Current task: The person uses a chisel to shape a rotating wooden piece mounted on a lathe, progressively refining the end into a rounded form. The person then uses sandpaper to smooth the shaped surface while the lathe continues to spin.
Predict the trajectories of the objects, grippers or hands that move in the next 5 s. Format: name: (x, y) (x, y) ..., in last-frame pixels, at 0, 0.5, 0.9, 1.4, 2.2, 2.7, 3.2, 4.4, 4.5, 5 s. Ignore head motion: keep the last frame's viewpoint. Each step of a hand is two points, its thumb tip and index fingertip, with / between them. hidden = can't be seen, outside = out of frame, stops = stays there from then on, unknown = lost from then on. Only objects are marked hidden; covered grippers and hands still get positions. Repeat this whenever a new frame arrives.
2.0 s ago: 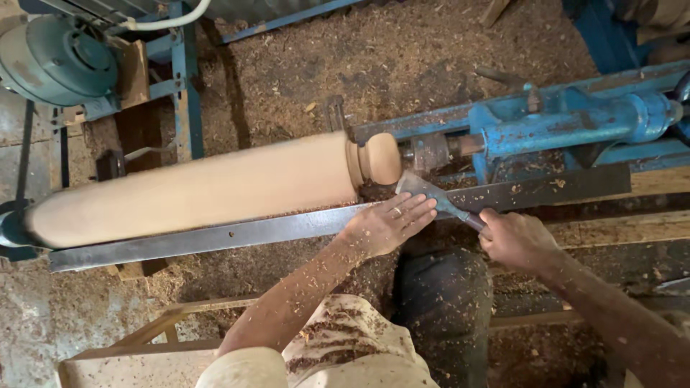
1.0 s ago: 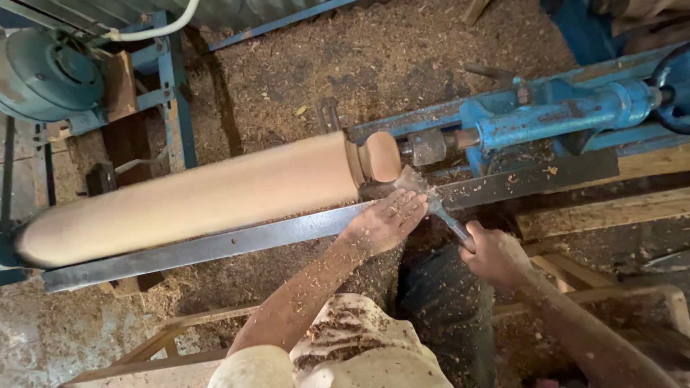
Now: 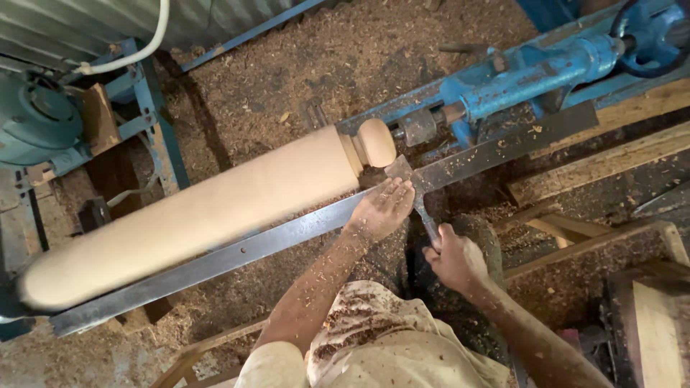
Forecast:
wide flat chisel with wooden handle: (422, 211) (416, 216) (452, 168) (457, 148) (457, 158) (459, 169) (439, 207) (468, 218) (458, 219) (460, 177)
left hand: (406, 206)/(409, 190) (405, 206)/(408, 191) (409, 201)/(424, 181) (411, 197)/(428, 176) (409, 199)/(422, 179) (410, 204)/(417, 183) (401, 208)/(412, 191) (390, 142)/(388, 132) (392, 137)/(391, 125) (415, 203)/(432, 177)
right hand: (425, 248)/(442, 237) (409, 256)/(426, 248) (482, 193)/(483, 188) (478, 179)/(477, 172) (470, 196)/(471, 184) (464, 206)/(467, 195) (441, 237)/(451, 226) (470, 250)/(480, 225) (464, 247)/(461, 230) (474, 191)/(468, 191)

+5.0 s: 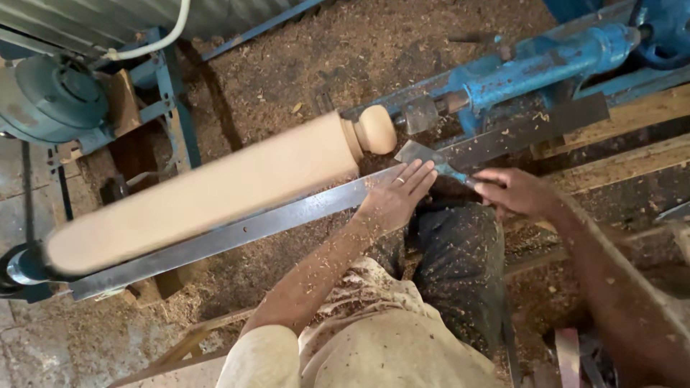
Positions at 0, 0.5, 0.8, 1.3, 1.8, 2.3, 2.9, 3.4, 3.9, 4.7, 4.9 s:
wide flat chisel with wooden handle: (453, 174) (440, 165) (441, 171) (416, 199) (513, 355) (494, 357) (524, 372) stops
narrow steel chisel: hidden hidden hidden hidden hidden hidden (503, 336) (488, 271) (395, 218) stops
left hand: (414, 199)/(432, 173) (412, 199)/(424, 174) (415, 201)/(425, 180) (408, 201)/(417, 189) (379, 283)/(385, 277) (392, 287)/(403, 280) (395, 291)/(400, 282) (378, 246)/(404, 233) (398, 216)/(407, 197) (392, 214)/(405, 192) (391, 214)/(405, 192)
right hand: (480, 190)/(476, 191) (470, 201)/(477, 196) (461, 216)/(468, 210) (428, 234)/(436, 237) (467, 341)/(478, 341) (477, 343)/(486, 340) (493, 359)/(500, 364) (461, 326)/(471, 314) (395, 258)/(398, 244) (395, 258)/(405, 235) (394, 255)/(405, 233)

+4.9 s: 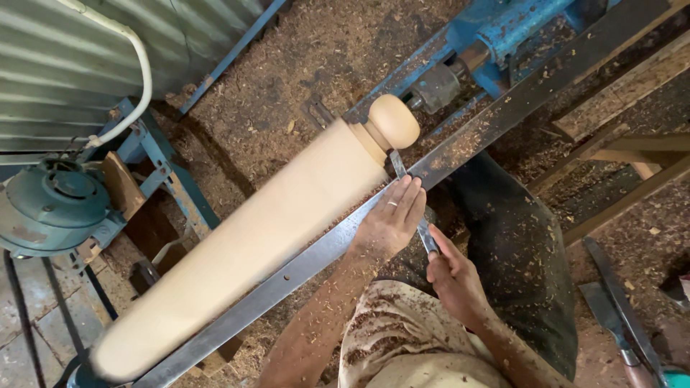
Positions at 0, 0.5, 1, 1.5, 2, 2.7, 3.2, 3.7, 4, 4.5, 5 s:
narrow steel chisel: (419, 218) (418, 218) (417, 221) (410, 213) (408, 213) (412, 212) (430, 208) (441, 196) (447, 192) (449, 182) (451, 174)
left hand: (413, 217)/(419, 190) (410, 220)/(417, 193) (409, 219)/(422, 193) (407, 216)/(417, 189) (408, 216)/(416, 186) (411, 212)/(419, 189) (421, 206)/(429, 183) (423, 203)/(439, 176) (425, 202)/(442, 173) (425, 197)/(446, 169) (427, 191)/(447, 162)
right hand: (432, 257)/(433, 228) (430, 258)/(429, 229) (425, 248)/(414, 237) (412, 249)/(417, 224) (409, 247)/(415, 224) (415, 248)/(415, 225) (440, 241)/(436, 217) (462, 228)/(453, 204) (472, 222)/(460, 200) (480, 212)/(465, 191) (488, 199)/(471, 178)

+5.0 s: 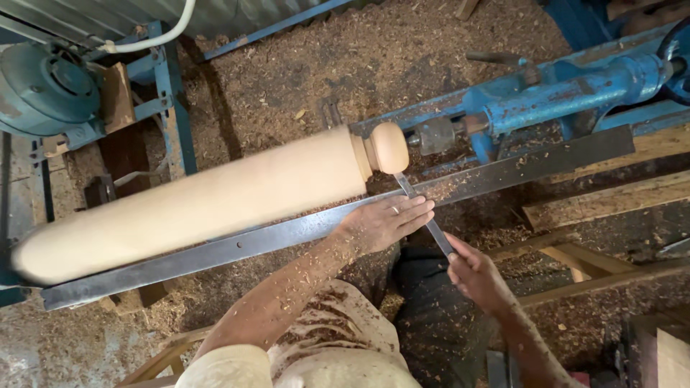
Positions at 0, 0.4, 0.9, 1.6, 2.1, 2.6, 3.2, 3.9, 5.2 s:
narrow steel chisel: (430, 222) (439, 224) (456, 198) (454, 196) (457, 188) (459, 184) (462, 191) (439, 248) (421, 227)
left hand: (403, 227)/(432, 210) (413, 223)/(444, 206) (433, 209)/(460, 179) (433, 200)/(453, 175) (431, 200)/(452, 172) (432, 206)/(450, 172) (451, 215)/(460, 178) (417, 240)/(434, 226) (430, 212)/(427, 191)
right hand: (451, 258)/(445, 233) (456, 260)/(451, 237) (482, 222)/(473, 203) (481, 217)/(472, 203) (487, 203)/(473, 188) (488, 201)/(474, 184) (495, 207)/(481, 190) (447, 279)/(438, 266) (424, 268)/(430, 240)

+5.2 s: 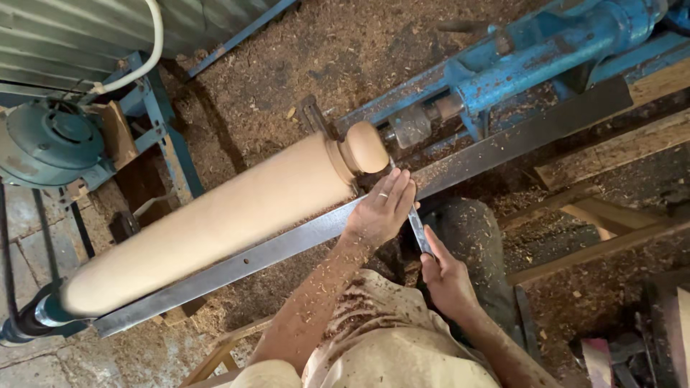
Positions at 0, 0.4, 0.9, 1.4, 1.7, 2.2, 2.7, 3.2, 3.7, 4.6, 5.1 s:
wide flat chisel with wooden handle: (499, 345) (499, 345) (499, 345) (499, 345) (499, 345) (499, 345) (499, 345) (499, 345) (476, 285) (435, 171) (434, 149)
narrow steel chisel: (414, 218) (418, 214) (420, 211) (432, 222) (425, 229) (469, 241) (535, 342) hidden hidden (517, 323) (517, 323)
left hand: (418, 203)/(411, 182) (415, 203)/(412, 180) (414, 207)/(411, 179) (415, 222)/(428, 200) (406, 229)/(418, 207) (472, 276)/(490, 266) (400, 156)/(379, 128) (410, 210)/(404, 178) (445, 296)/(441, 273) (396, 197)/(417, 169) (400, 182)/(414, 152)
right hand: (426, 257)/(429, 227) (434, 255)/(434, 223) (437, 251)/(434, 219) (450, 254)/(447, 225) (445, 259)/(441, 231) (503, 298)/(506, 268) (528, 371)/(544, 350) (511, 366)/(531, 352) (478, 319)/(495, 303) (464, 206)/(466, 190) (481, 161)/(485, 153)

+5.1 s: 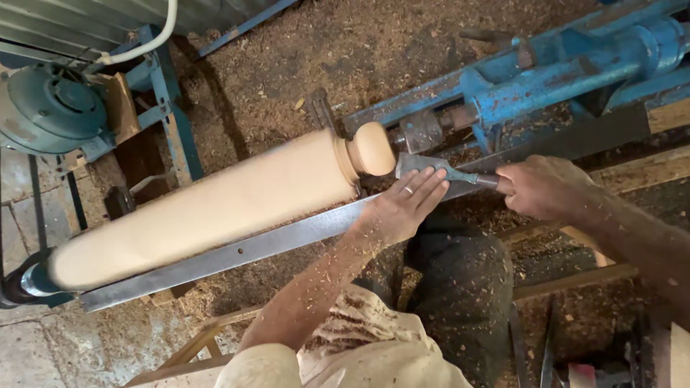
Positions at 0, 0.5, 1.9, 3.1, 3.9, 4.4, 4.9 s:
wide flat chisel with wooden handle: (459, 176) (459, 182) (447, 210) (415, 228) (464, 196) (442, 221) (425, 235)
left hand: (422, 208)/(442, 180) (421, 209)/(438, 184) (412, 219)/(423, 204) (401, 223)/(404, 216) (416, 219)/(438, 196) (417, 219)/(435, 205) (398, 238)/(418, 216)
right hand: (509, 197)/(513, 188) (507, 204)/(511, 194) (462, 258)/(477, 250) (396, 272)/(419, 276) (483, 245)/(489, 208) (445, 277)/(454, 247) (435, 275)/(434, 247)

